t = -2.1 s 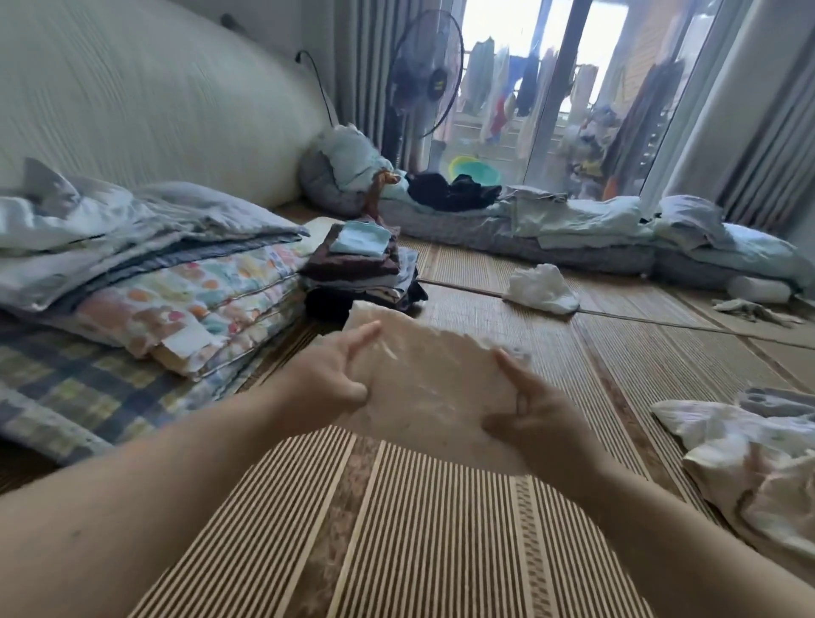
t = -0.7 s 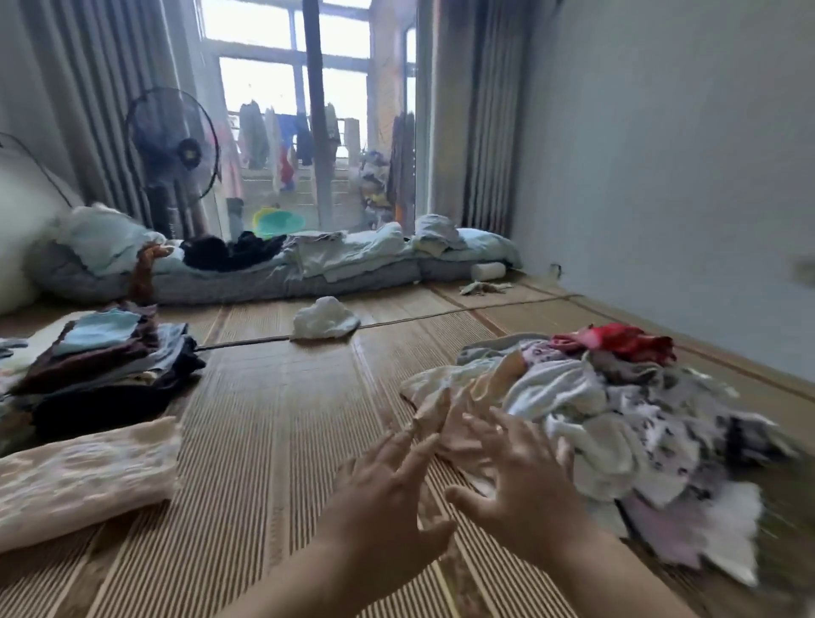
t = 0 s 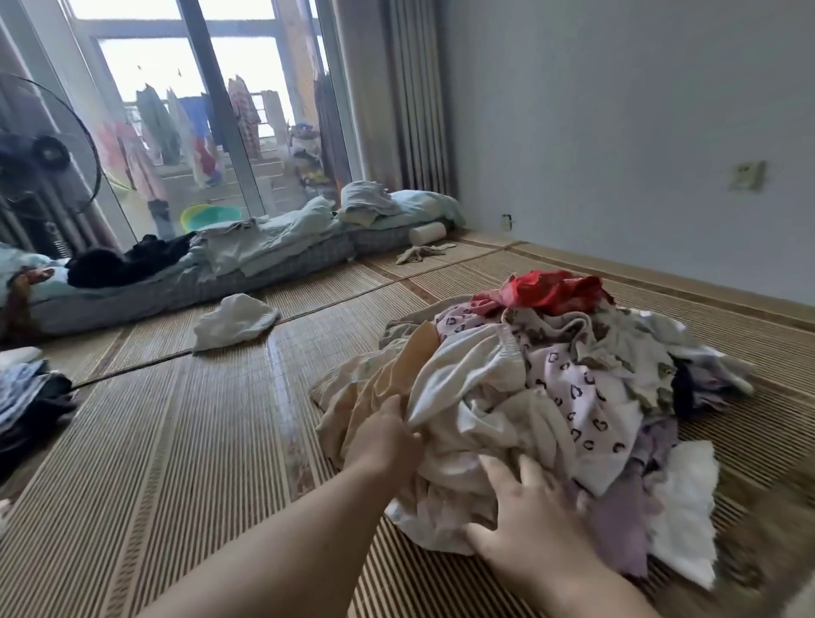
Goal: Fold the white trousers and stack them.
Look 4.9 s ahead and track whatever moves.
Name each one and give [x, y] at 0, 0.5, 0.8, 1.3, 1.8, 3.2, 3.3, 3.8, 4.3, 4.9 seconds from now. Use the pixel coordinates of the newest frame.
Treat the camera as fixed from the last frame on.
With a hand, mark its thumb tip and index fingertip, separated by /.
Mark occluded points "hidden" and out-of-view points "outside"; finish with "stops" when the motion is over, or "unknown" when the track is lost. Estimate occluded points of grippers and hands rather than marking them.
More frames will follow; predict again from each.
white patterned trousers: [478, 414] [372, 500] outside outside outside hidden hidden hidden hidden hidden
left hand: [420, 431]/[423, 418] [269, 460]/[297, 451] outside outside outside unknown
right hand: [457, 514]/[479, 440] [450, 442]/[470, 394] outside/[244, 612] outside outside/[99, 554] unknown

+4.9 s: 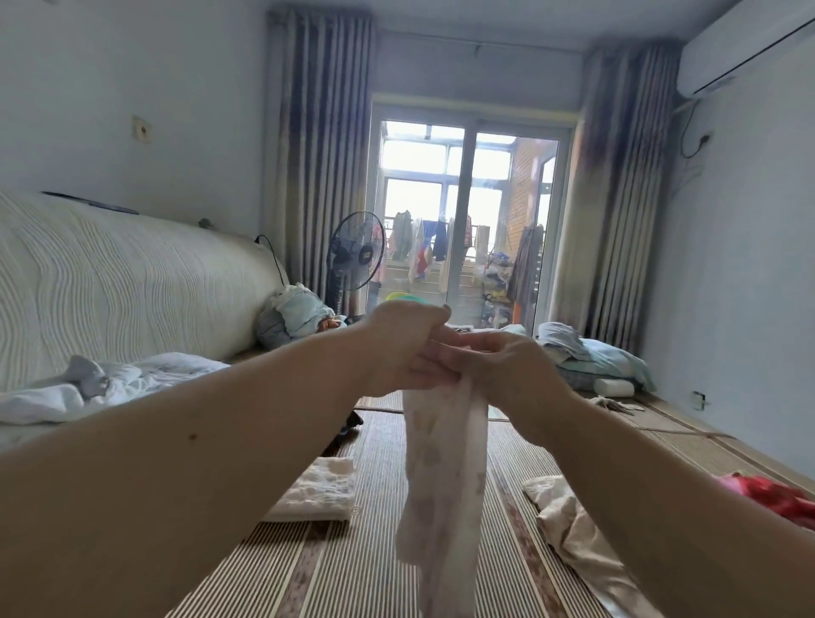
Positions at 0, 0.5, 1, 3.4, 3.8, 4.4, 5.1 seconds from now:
white patterned trousers: [446, 491] [455, 474] [436, 432] [477, 460] [457, 456] [482, 493] [477, 495]
left hand: [454, 317]/[464, 345] [466, 350]/[461, 352] [445, 325]/[436, 317] unknown
right hand: [437, 356]/[436, 353] [490, 337]/[475, 316] [478, 312]/[473, 310] [508, 389]/[501, 367] [514, 424]/[501, 391] [495, 363]/[499, 363] [501, 498]/[508, 512]

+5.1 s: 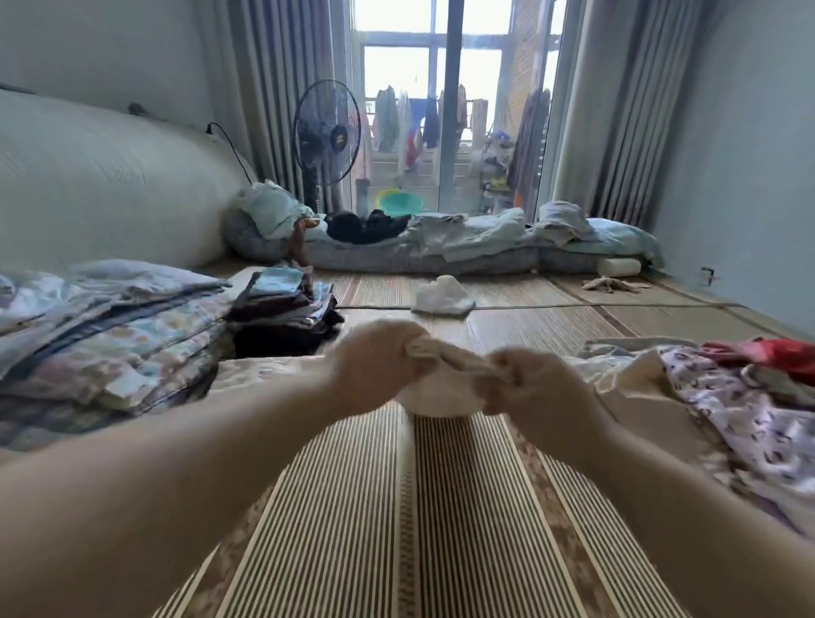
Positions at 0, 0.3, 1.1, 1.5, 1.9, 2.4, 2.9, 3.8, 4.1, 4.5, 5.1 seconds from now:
white patterned trousers: [443, 382] [439, 514] [442, 504] [442, 513] [438, 500] [438, 498] [447, 495] [254, 364] [259, 378] stops
left hand: [434, 354]/[430, 355] outside [422, 596]/[438, 505] [400, 554]/[418, 552] [405, 456]/[412, 485] [420, 500]/[398, 455] [421, 496]/[416, 446] [235, 353]/[244, 341] [264, 388]/[239, 358] [276, 389]/[241, 345] [609, 532]/[596, 437]
right hand: [473, 384]/[480, 399] outside [455, 593]/[438, 507] [483, 550]/[474, 549] [478, 456]/[476, 488] [445, 498]/[468, 479] [470, 474]/[477, 427] [265, 365]/[280, 335] [259, 398]/[292, 364] [274, 400]/[302, 343] [594, 508]/[643, 433]

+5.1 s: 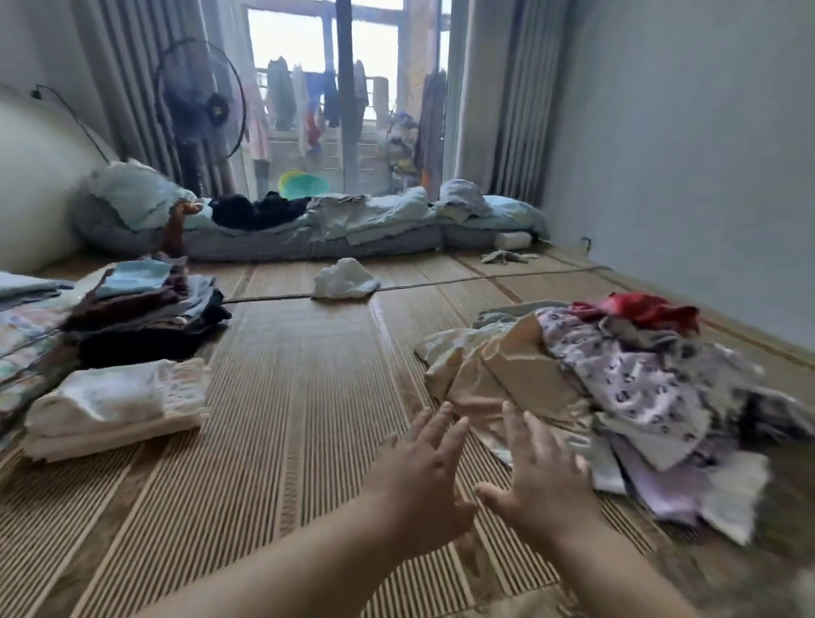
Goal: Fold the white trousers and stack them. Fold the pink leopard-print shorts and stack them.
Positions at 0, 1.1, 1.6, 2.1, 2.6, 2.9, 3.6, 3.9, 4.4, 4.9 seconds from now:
pink leopard-print shorts: [624, 382] [632, 371] [354, 541] [287, 536] [310, 493] [221, 354] [93, 514] [169, 460] [228, 476] [240, 360]
left hand: [479, 496]/[466, 405] [562, 375]/[560, 381] [279, 519]/[279, 526] [392, 559]/[364, 517] [232, 399]/[223, 422] [184, 159]/[151, 200] [145, 214]/[179, 246] [132, 265]/[159, 254] [192, 324]/[196, 300] [199, 337]/[215, 323]
right hand: [468, 474]/[509, 394] [592, 438]/[595, 432] [401, 487]/[398, 463] [365, 503]/[367, 512] [351, 392]/[372, 415] [333, 175]/[320, 189] [19, 247]/[130, 274] [173, 276]/[179, 289] [247, 304]/[227, 303] [249, 347]/[243, 323]

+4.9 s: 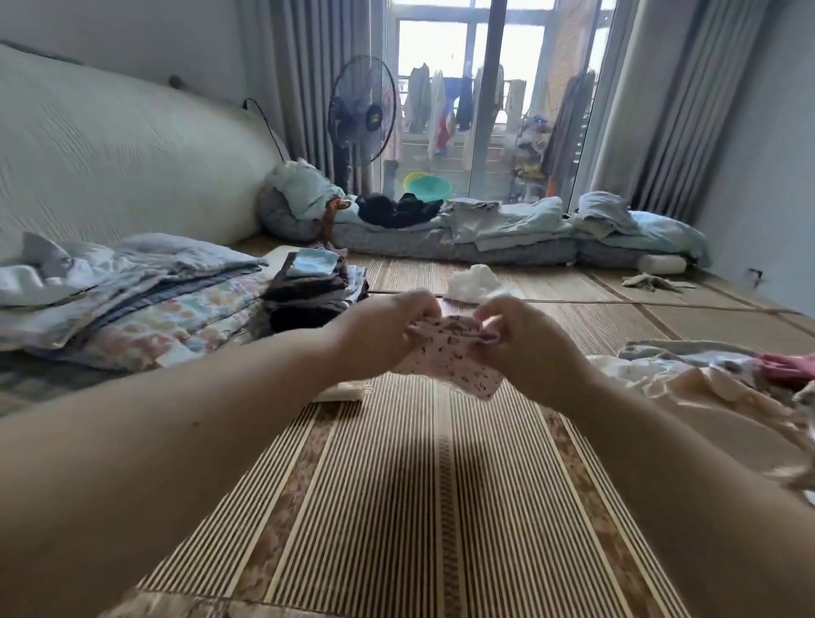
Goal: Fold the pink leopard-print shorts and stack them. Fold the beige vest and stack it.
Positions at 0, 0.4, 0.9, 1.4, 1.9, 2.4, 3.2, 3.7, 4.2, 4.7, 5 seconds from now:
pink leopard-print shorts: [450, 357] [448, 503] [451, 485] [448, 485] [447, 473] [312, 345] [303, 352] stops
beige vest: [713, 420] [713, 420] [713, 420] [713, 420] [713, 420] [713, 420] [713, 420] [713, 420] outside outside [755, 557]
left hand: [419, 331]/[432, 320] [382, 584]/[437, 555] [436, 426]/[441, 393] [417, 477]/[411, 423] [396, 466]/[414, 427] [275, 339]/[290, 309] [429, 419]/[423, 359] [782, 562]/[780, 477] [769, 493]/[762, 469] [710, 466]/[722, 473] [550, 415]/[556, 428]
right hand: [467, 348]/[468, 326] [452, 607]/[466, 608] [480, 441]/[473, 447] [476, 491]/[489, 442] [467, 485]/[463, 428] [328, 345]/[337, 315] [413, 413]/[424, 346] [746, 539]/[776, 475] [779, 527]/[789, 487] [733, 496]/[796, 433] [679, 470]/[698, 494]

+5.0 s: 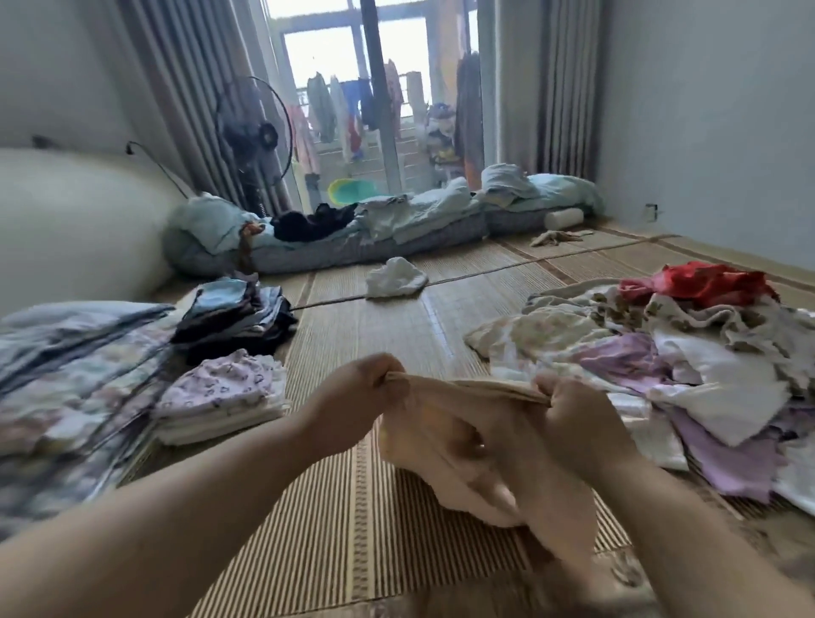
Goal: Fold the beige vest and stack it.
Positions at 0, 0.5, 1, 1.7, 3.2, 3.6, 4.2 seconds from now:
beige vest: [490, 452] [348, 389] [333, 335] [338, 484] [312, 344] [315, 293] [368, 327]
left hand: [403, 383]/[401, 393] [233, 344]/[256, 366] [231, 436]/[243, 454] [268, 385]/[285, 395] [80, 204]/[86, 200] outside [48, 213]/[39, 202]
right hand: [524, 400]/[535, 416] [262, 186]/[320, 210] [273, 17]/[319, 60] [198, 589]/[280, 440] [418, 191]/[428, 207] [408, 5]/[383, 18] [378, 137]/[378, 114]

